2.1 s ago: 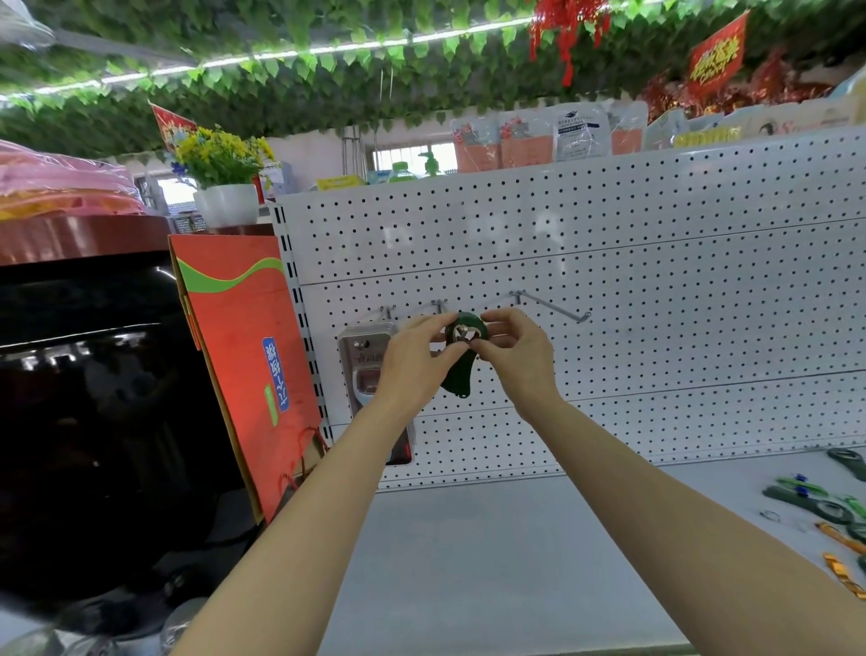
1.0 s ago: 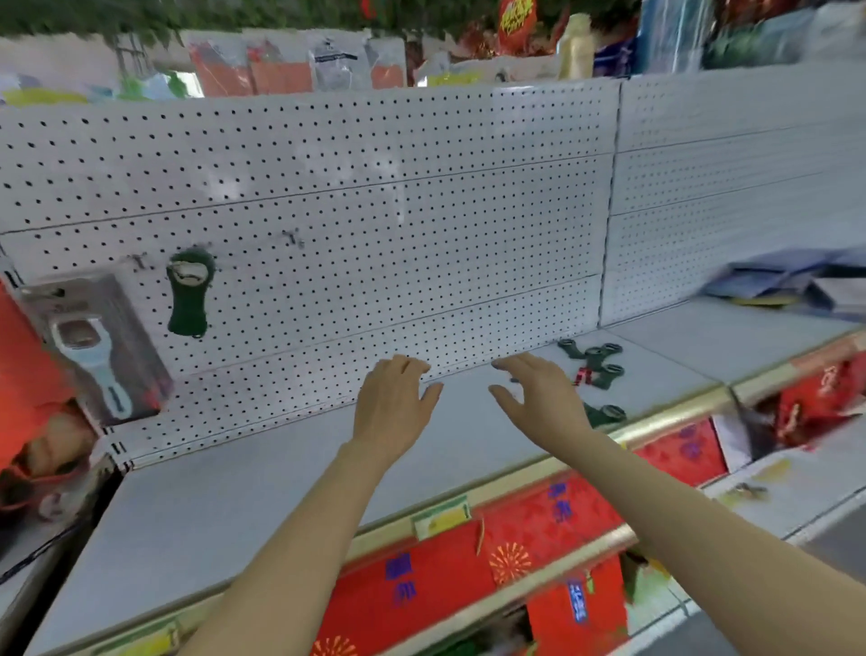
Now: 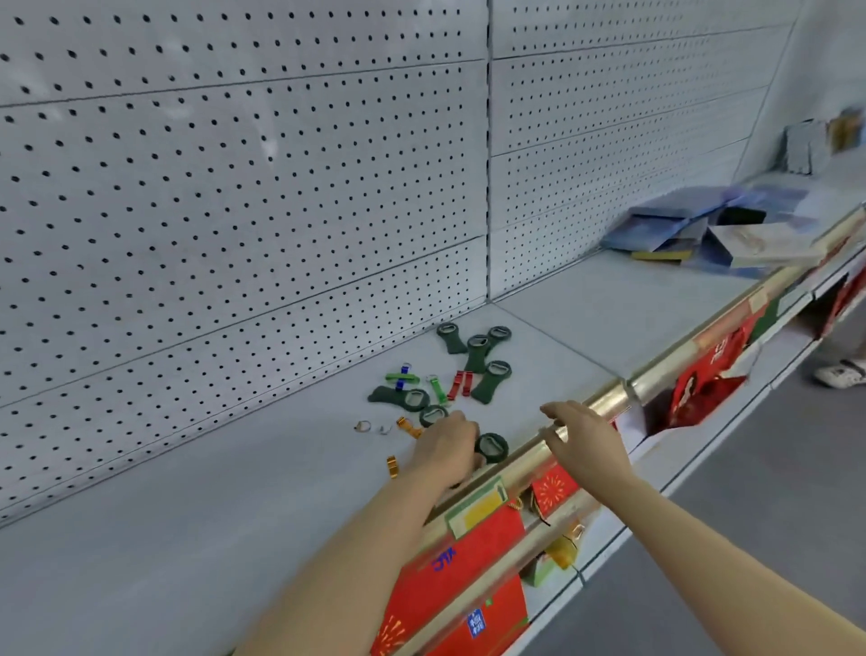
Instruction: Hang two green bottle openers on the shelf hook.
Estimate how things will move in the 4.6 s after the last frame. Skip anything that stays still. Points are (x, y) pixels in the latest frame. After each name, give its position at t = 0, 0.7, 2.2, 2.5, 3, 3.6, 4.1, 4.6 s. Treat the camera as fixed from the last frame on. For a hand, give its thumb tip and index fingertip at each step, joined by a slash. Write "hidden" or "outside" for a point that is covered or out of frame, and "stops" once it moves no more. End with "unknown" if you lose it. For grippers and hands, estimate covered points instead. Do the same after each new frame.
green bottle opener: (486, 449) (480, 416) outside hidden hidden hidden outside hidden
green bottle opener: (490, 381) (485, 393) (105, 578) outside hidden hidden hidden outside
left hand: (485, 453)/(472, 432) (471, 427)/(469, 411) outside outside unknown
right hand: (543, 427)/(541, 405) (475, 379)/(503, 352) (91, 568)/(84, 475) outside unknown

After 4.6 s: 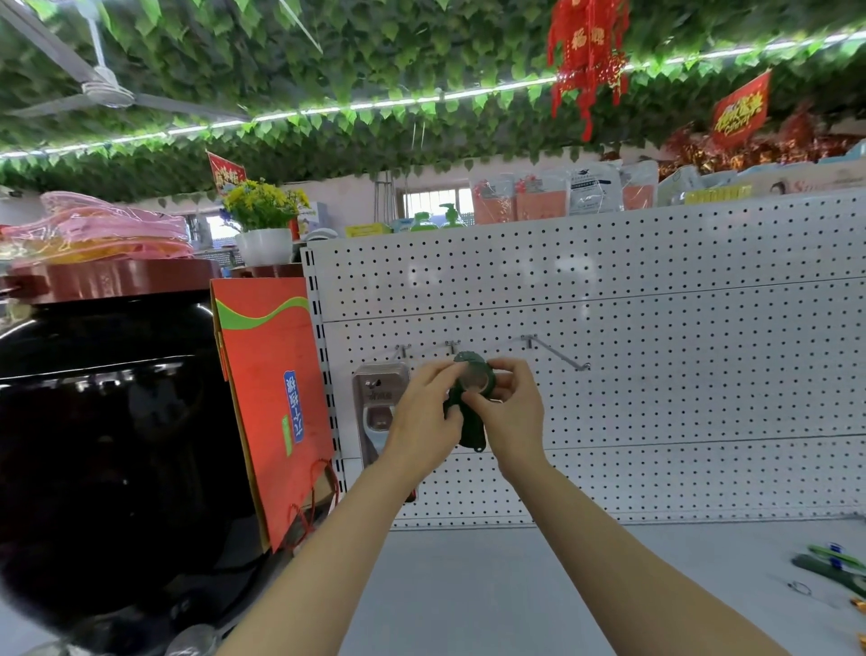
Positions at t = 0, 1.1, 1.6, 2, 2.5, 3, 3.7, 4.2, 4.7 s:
green bottle opener: outside outside outside outside outside outside outside (861, 498) (837, 501)
left hand: (448, 406)/(465, 361) (545, 481)/(532, 449) (863, 568)/(830, 525) outside outside outside outside/(861, 526) (847, 493)/(835, 456) (817, 488)/(797, 448)
right hand: (466, 393)/(485, 365) (619, 462)/(627, 425) outside outside outside outside outside outside outside

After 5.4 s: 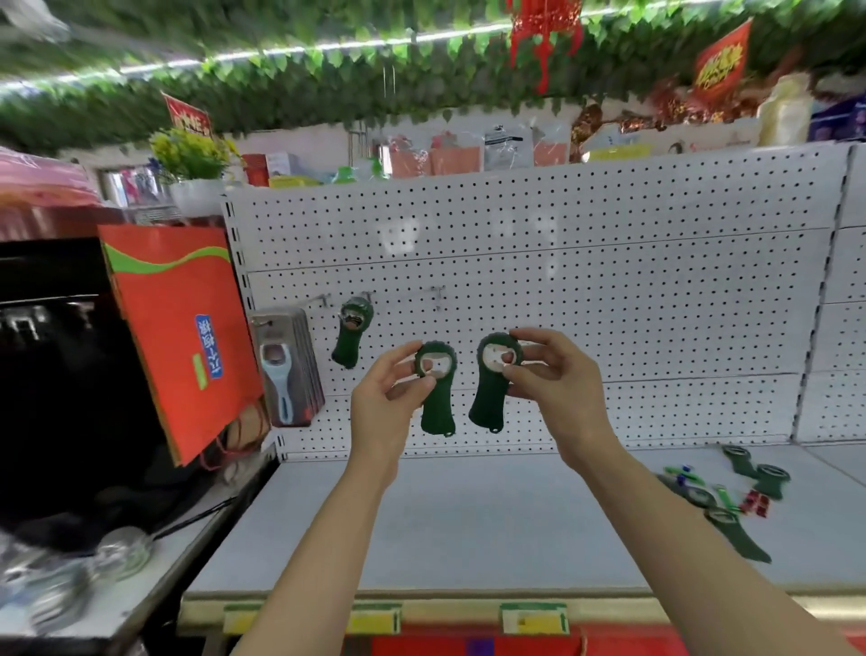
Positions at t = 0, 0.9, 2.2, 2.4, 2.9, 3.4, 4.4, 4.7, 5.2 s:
green bottle opener: (437, 388) (341, 336) hidden hidden hidden hidden hidden hidden hidden
green bottle opener: (492, 383) (361, 355) (350, 340) stops
green bottle opener: (737, 534) (737, 534) (737, 534) (737, 534) (737, 534) (737, 534) (737, 534) (737, 534) (713, 531)
left hand: (433, 379)/(423, 344) (345, 327)/(336, 298) (338, 337)/(346, 305) (341, 335)/(347, 305) (343, 369)/(333, 338) (435, 438)/(428, 408) (710, 494)/(694, 498) (750, 526)/(704, 501) (725, 539)/(692, 501)
right hand: (503, 367)/(511, 337) (361, 338)/(371, 314) (349, 327)/(354, 307) (350, 326)/(356, 307) (391, 360)/(400, 333) (545, 429)/(549, 395) (818, 506)/(814, 480) (807, 491)/(804, 475) (749, 475)/(778, 467)

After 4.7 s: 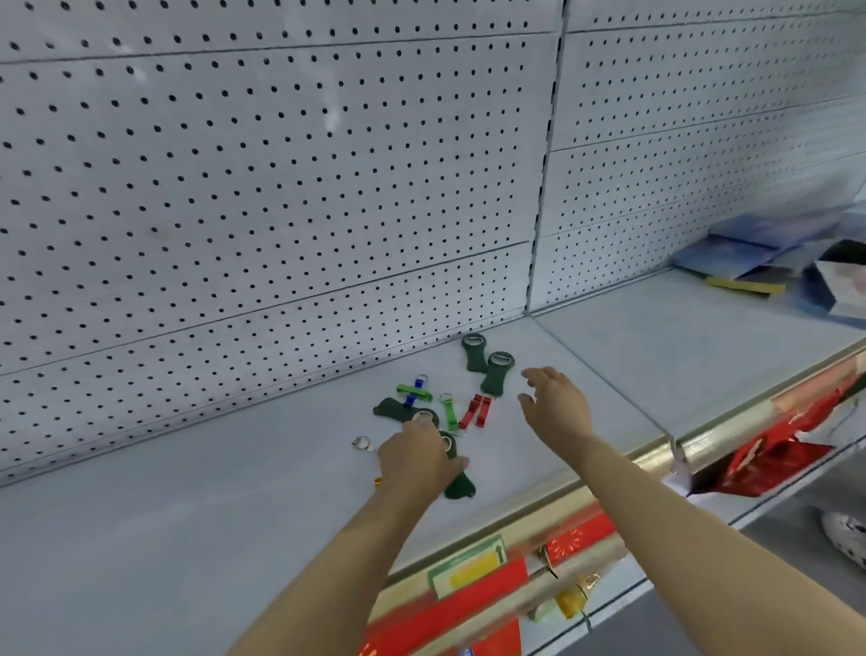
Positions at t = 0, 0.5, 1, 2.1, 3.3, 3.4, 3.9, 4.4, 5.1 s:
green bottle opener: (457, 476) (436, 463) (402, 412) outside hidden hidden hidden hidden hidden
green bottle opener: (497, 373) (493, 376) (490, 365) outside hidden hidden hidden outside outside
left hand: (467, 454)/(428, 431) (446, 472)/(419, 430) (397, 420)/(396, 383) outside unknown
right hand: (524, 391)/(524, 370) (484, 370)/(512, 351) (481, 355)/(484, 328) outside unknown

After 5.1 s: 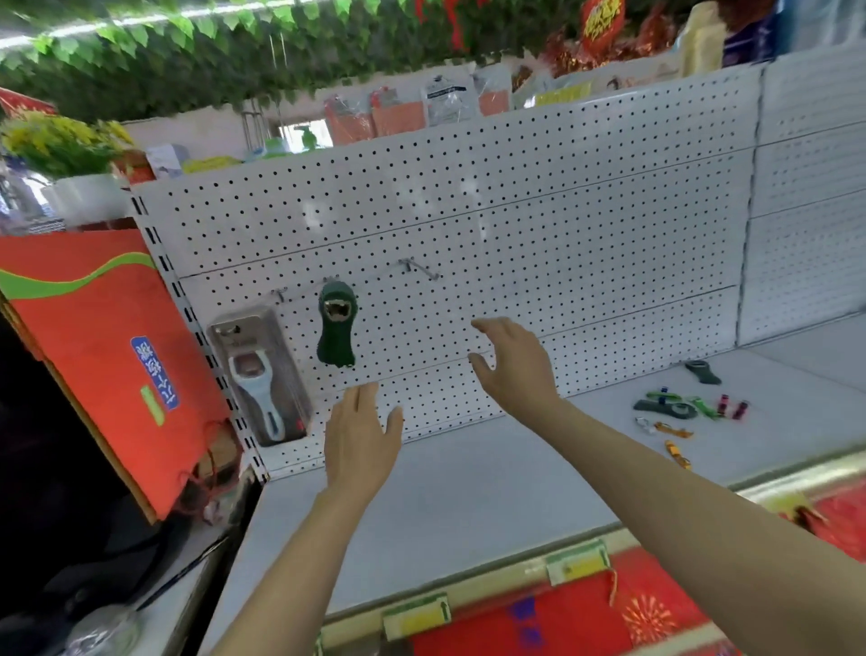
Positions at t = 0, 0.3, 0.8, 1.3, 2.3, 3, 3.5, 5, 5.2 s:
green bottle opener: (666, 407) (666, 407) (666, 407) (675, 413) (663, 400) (601, 362) (558, 364) (338, 334) (329, 330)
green bottle opener: (702, 371) (702, 371) (702, 371) (702, 371) (707, 367) (669, 338) (628, 348) (350, 338) (344, 333)
left hand: (394, 405)/(374, 382) (545, 389)/(525, 363) (668, 392)/(653, 371) (680, 415)/(682, 407) (675, 392)/(671, 386) (609, 345)/(597, 325) (563, 347)/(548, 320) (335, 322)/(320, 287) (316, 333)/(319, 281)
right hand: (473, 352)/(477, 323) (619, 364)/(617, 334) (778, 380)/(774, 356) (765, 376)/(759, 360) (714, 372)/(708, 359) (660, 333)/(671, 307) (617, 343)/(632, 304) (337, 335)/(352, 295) (330, 326)/(347, 292)

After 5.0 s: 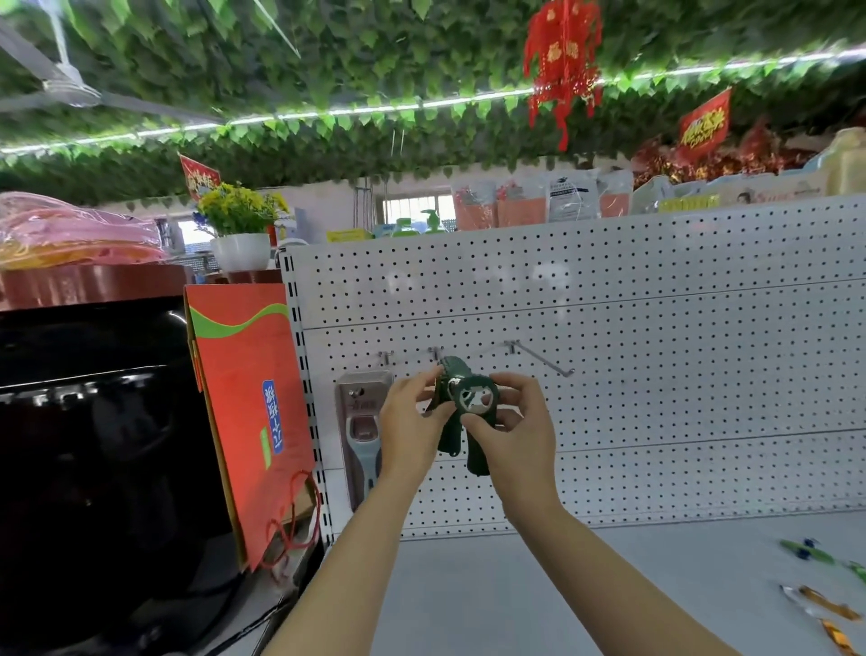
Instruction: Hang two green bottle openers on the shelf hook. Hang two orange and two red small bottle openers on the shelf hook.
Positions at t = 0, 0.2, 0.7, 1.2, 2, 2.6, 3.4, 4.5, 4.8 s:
green bottle opener: (476, 422) (467, 414) (456, 411) (451, 404) stops
small orange keyring bottle opener: (839, 637) (839, 637) (839, 637) (839, 637) hidden hidden (847, 632) (826, 570) (810, 554)
left hand: (452, 399)/(444, 363) (436, 408)/(450, 359) (431, 410)/(456, 366) (445, 414)/(441, 368) (700, 581)/(671, 538) outside/(854, 647) outside/(851, 649) (810, 557)/(813, 553) (794, 525)/(799, 520)
right hand: (465, 417)/(489, 381) (457, 406)/(482, 375) (444, 401)/(470, 375) (473, 411)/(491, 377) outside/(854, 520) outside outside outside outside

